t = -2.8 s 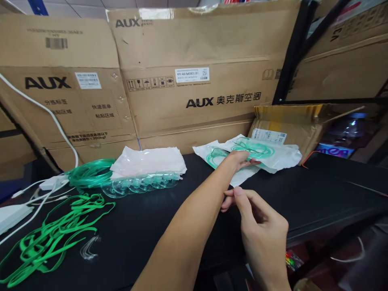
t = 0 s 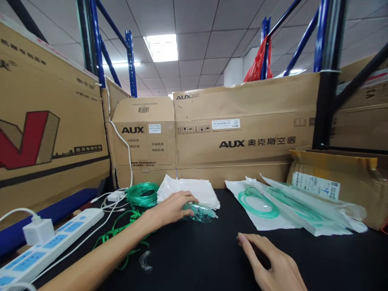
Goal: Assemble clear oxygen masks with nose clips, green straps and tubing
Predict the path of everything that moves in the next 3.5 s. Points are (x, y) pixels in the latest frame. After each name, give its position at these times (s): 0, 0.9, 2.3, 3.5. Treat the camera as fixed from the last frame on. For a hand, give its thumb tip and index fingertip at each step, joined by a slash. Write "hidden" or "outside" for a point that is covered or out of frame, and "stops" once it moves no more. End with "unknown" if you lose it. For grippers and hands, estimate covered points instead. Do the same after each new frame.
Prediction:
clear oxygen mask: (204, 213) (205, 220) (206, 255) (208, 256)
left hand: (195, 214)/(200, 203) (193, 216)/(199, 203) (174, 265)/(170, 275) (195, 242)/(198, 240)
right hand: (243, 239)/(238, 240) (209, 223)/(209, 212) (210, 256)/(205, 238) (205, 253)/(202, 247)

